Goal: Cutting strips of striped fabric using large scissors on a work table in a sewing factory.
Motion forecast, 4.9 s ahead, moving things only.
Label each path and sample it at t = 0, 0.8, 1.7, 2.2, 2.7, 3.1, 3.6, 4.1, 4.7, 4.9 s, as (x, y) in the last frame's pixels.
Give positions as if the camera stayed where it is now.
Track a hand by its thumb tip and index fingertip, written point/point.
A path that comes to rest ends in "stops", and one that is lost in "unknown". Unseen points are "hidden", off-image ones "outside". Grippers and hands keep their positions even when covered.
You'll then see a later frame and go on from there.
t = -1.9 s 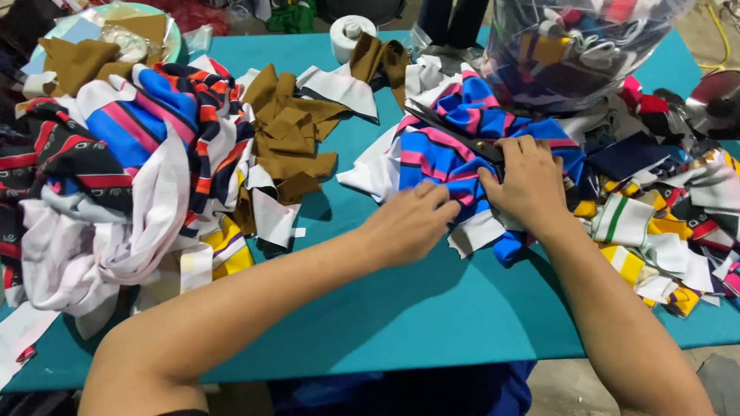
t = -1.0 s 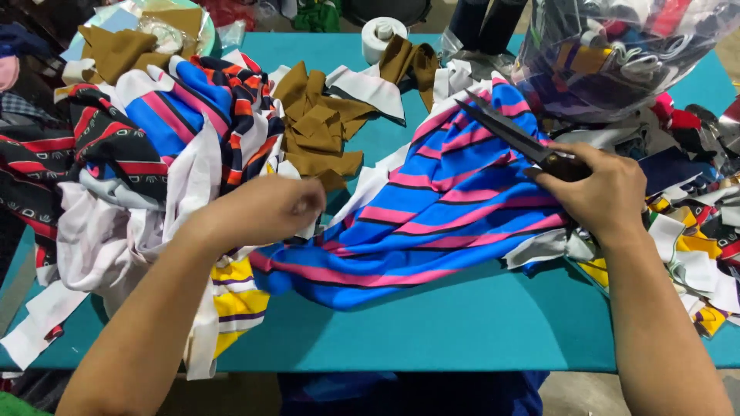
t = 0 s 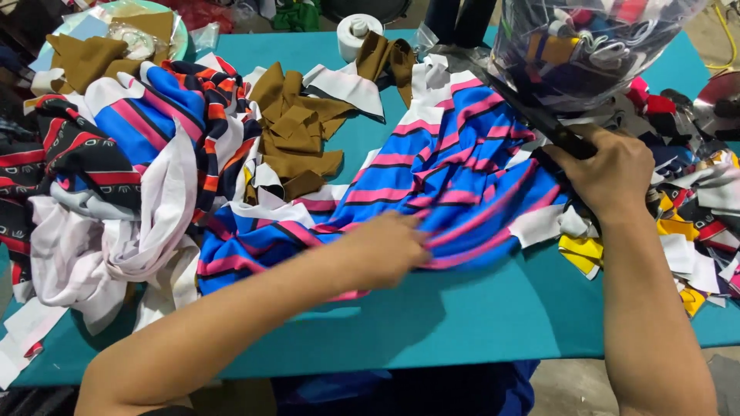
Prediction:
blue and pink striped fabric: (428, 191) (407, 240) (408, 239) (424, 212) (440, 225) (458, 214) (453, 208) (441, 188) (425, 161) (416, 157)
large black scissors: (543, 120) (542, 130) (596, 182) stops
left hand: (402, 259)/(418, 266) (435, 367)/(446, 358) (348, 191)/(339, 186) (371, 201)/(346, 155) (365, 231)/(354, 182) (371, 119)/(417, 65) (379, 148)/(407, 121) (385, 186)/(396, 173) (394, 194)/(399, 176) (391, 192)/(409, 179)
right hand: (549, 146)/(568, 129) (547, 149)/(563, 137) (498, 150)/(495, 150) (498, 160)/(512, 126) (492, 182)/(496, 181) (524, 162)/(521, 173) (504, 159)/(532, 125) (478, 188)/(502, 170) (497, 155)/(503, 148) (495, 163)/(521, 137)

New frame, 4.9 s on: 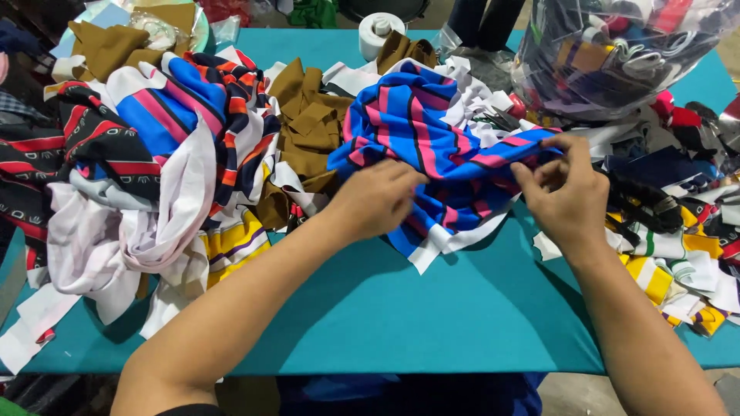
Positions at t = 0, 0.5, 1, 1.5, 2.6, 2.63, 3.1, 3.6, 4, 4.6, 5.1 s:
large black scissors: (624, 194) (624, 194) (624, 194) (624, 194) (624, 194) (624, 194) (585, 159) (576, 158) (603, 128) (401, 140) (343, 158)
left hand: (406, 193)/(425, 181) (432, 276)/(444, 208) (427, 206)/(424, 164) (435, 287)/(455, 212) (424, 214)/(439, 179) (428, 227)/(443, 183) (439, 216)/(446, 185) (415, 187)/(415, 177) (394, 267)/(415, 182) (447, 237)/(453, 189) (439, 199)/(444, 188)
right hand: (515, 169)/(543, 143) (505, 178)/(509, 131) (502, 170)/(523, 159) (483, 178)/(495, 115) (531, 167)/(530, 156) (538, 168)/(545, 151) (565, 166)/(585, 160) (572, 177)/(578, 154) (597, 159)/(620, 129) (439, 175)/(428, 141) (417, 174)/(401, 156)

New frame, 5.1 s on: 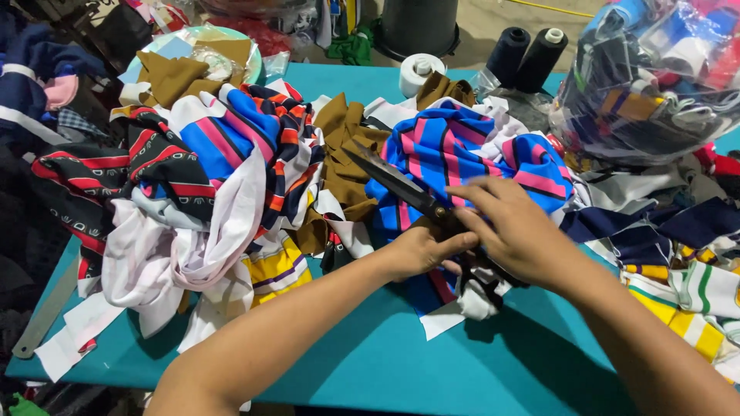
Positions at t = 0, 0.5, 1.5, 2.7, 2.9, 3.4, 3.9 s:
large black scissors: (430, 208) (436, 205) (451, 234) (530, 222) (548, 207) (587, 218) (570, 233)
left hand: (480, 237)/(481, 224) (465, 215)/(464, 233) (486, 252)/(445, 268) (485, 265)/(493, 255) (490, 280)/(497, 266) (502, 267)/(497, 286) (488, 239)/(487, 236)
right hand: (461, 212)/(445, 193) (523, 258)/(538, 238) (464, 305)/(450, 270) (490, 263)/(492, 216) (513, 265)/(515, 214) (521, 262)/(516, 209) (512, 269)/(494, 214)

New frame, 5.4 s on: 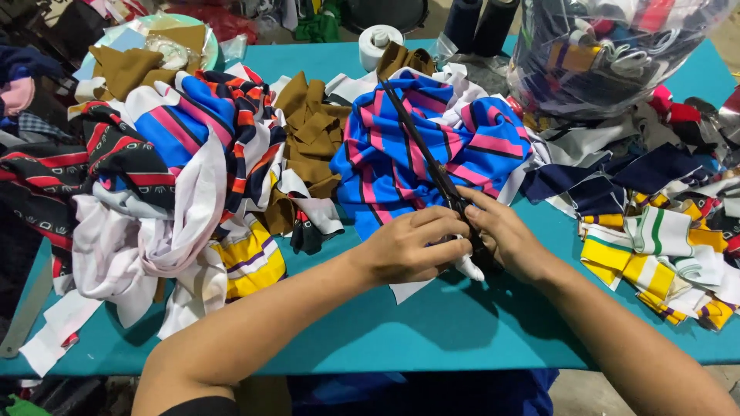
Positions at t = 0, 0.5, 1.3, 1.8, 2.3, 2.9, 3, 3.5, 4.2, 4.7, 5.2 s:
blue and pink striped fabric: (428, 156) (428, 156) (428, 156) (428, 156) (424, 170) (417, 169) (415, 165) (424, 180) (426, 168) (428, 158) (427, 170)
large black scissors: (439, 179) (444, 178) (424, 193) (419, 183) (465, 161) (478, 146) (472, 144) (506, 129) (472, 137) (541, 113) (498, 141)
left hand: (458, 249)/(466, 250) (467, 247)/(475, 252) (462, 258)/(466, 260) (468, 244)/(469, 193) (429, 279)/(431, 246) (422, 282)/(424, 278) (426, 279)/(421, 278) (422, 215)/(432, 181) (428, 211)/(427, 173) (445, 285)/(453, 243) (403, 230)/(395, 208)
right hand: (472, 211)/(456, 189) (469, 200)/(449, 181) (473, 225)/(446, 198) (473, 242)/(446, 203) (495, 228)/(482, 201) (469, 207)/(478, 143) (455, 207)/(465, 147) (484, 179)/(515, 137) (483, 196)/(484, 139) (498, 165)/(539, 118) (492, 193)/(507, 140)

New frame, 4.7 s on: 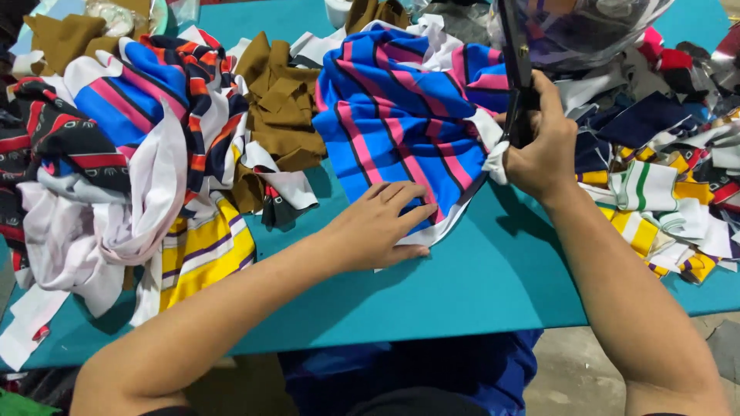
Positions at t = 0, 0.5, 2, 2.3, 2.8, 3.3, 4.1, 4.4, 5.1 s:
blue and pink striped fabric: (405, 121) (401, 137) (400, 117) (401, 121) (398, 124) (421, 141) (445, 114) (411, 125) (417, 134)
large black scissors: (519, 64) (476, 98) (475, 100) (499, 99) (491, 76) (527, 76) (537, 66) (509, 83) (478, 93)
left hand: (425, 254)/(432, 210) (381, 200)/(371, 178) (391, 194)/(415, 184) (384, 189)/(407, 177) (414, 243)/(438, 221) (412, 113)/(425, 37) (425, 157)/(442, 115) (331, 114)/(330, 94) (401, 73)/(413, 30)
right hand: (476, 125)/(517, 69) (472, 156)/(486, 97) (482, 169)/(486, 100) (511, 175)/(511, 111) (473, 136)/(496, 84) (535, 145)/(536, 82) (500, 119)/(543, 74) (502, 141)/(515, 86) (462, 156)/(490, 97)

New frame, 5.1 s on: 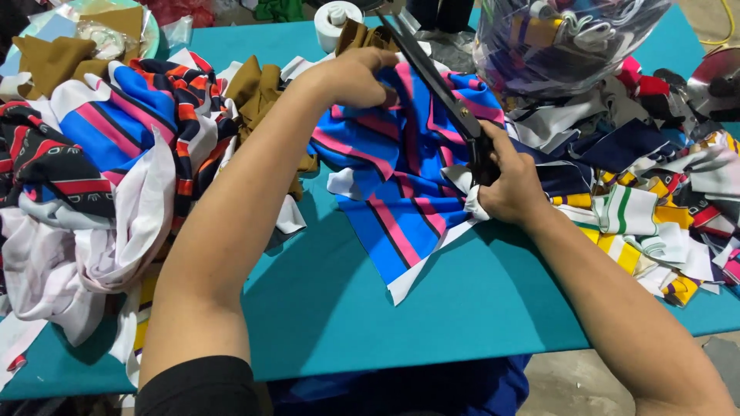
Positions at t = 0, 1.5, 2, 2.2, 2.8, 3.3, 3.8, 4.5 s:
blue and pink striped fabric: (405, 156) (383, 133) (367, 121) (367, 122) (354, 121) (370, 133) (370, 133) (364, 125)
large black scissors: (462, 118) (477, 106) (478, 105) (477, 105) (475, 101) (467, 107) (469, 112) (478, 99)
left hand: (388, 98)/(400, 56) (362, 150)/(354, 132) (391, 185)/(376, 157) (398, 201)/(407, 163) (365, 195)/(364, 237) (304, 102)/(300, 128) unknown
right hand: (448, 179)/(474, 122) (473, 167)/(485, 113) (477, 166)/(486, 111) (474, 167)/(485, 111) (472, 160)/(483, 107) (468, 165)/(480, 111) (480, 171)/(485, 109) (498, 187)/(496, 111)

